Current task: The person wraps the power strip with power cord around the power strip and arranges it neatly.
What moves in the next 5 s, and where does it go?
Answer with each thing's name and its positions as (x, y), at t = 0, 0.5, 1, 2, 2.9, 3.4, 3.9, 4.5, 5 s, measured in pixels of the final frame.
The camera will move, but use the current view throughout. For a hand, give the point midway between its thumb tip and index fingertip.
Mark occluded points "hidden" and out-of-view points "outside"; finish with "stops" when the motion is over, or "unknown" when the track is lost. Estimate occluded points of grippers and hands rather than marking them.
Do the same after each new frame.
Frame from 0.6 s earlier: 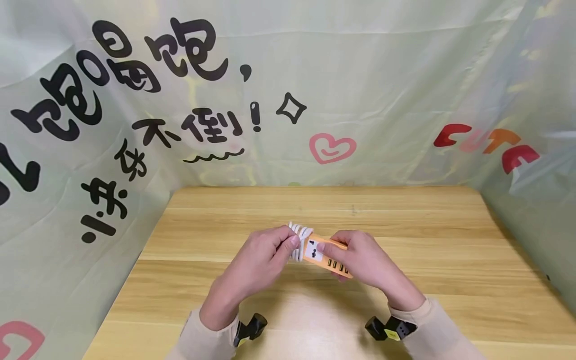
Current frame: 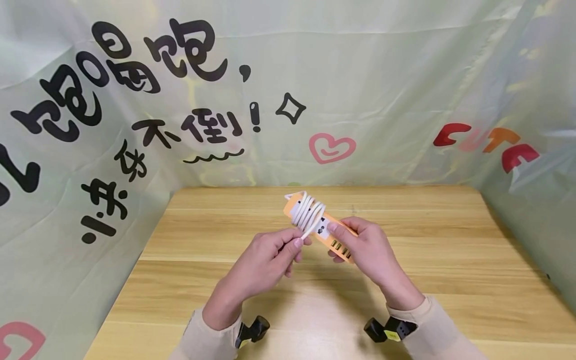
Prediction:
orange power strip with white cord: (321, 227) (321, 221) (331, 212) (342, 207) (322, 251) (319, 286) (315, 282) (313, 258) (312, 240)
left hand: (312, 247) (312, 241) (310, 240) (308, 251) (289, 250) (294, 253) (299, 257) (307, 252) (311, 255)
right hand: (333, 228) (334, 224) (345, 215) (357, 206) (339, 252) (330, 282) (325, 281) (324, 257) (325, 240)

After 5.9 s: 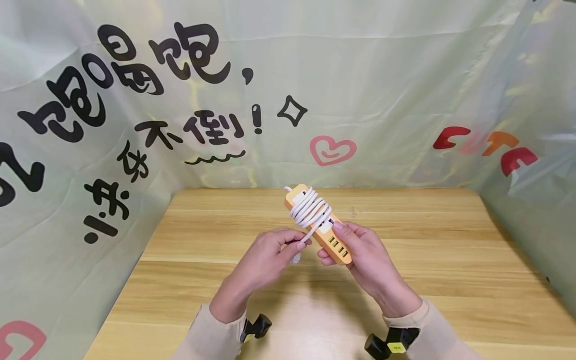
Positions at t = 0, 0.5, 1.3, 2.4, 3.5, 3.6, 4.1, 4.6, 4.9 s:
orange power strip with white cord: (319, 223) (315, 223) (312, 226) (305, 229) (311, 240) (312, 242) (316, 258) stops
left hand: (313, 246) (305, 237) (309, 231) (310, 235) (315, 248) (316, 250) (320, 265) stops
right hand: (331, 227) (329, 228) (319, 235) (318, 242) (323, 256) (326, 257) (333, 268) (337, 270) (336, 265)

